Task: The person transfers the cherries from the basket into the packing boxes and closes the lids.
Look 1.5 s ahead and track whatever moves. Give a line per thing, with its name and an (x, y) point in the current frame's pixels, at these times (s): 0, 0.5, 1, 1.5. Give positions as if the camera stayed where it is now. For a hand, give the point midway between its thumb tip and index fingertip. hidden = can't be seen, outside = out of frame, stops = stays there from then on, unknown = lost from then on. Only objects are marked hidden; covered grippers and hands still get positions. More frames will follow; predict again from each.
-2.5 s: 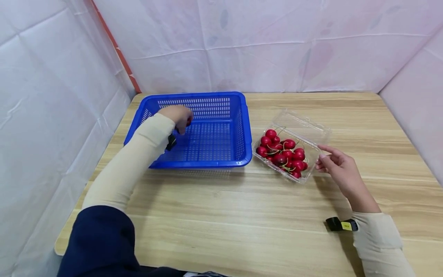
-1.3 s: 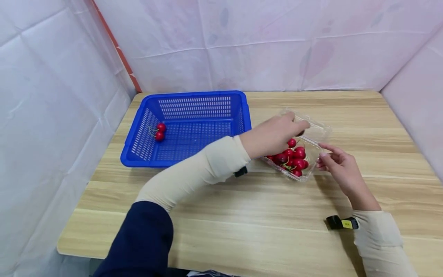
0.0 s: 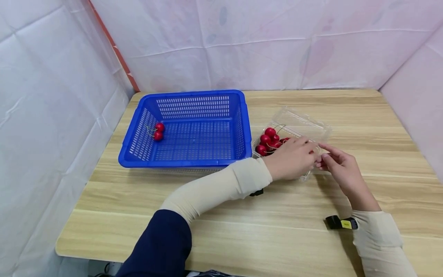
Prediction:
left hand: (324, 164) (325, 170) (330, 176) unknown

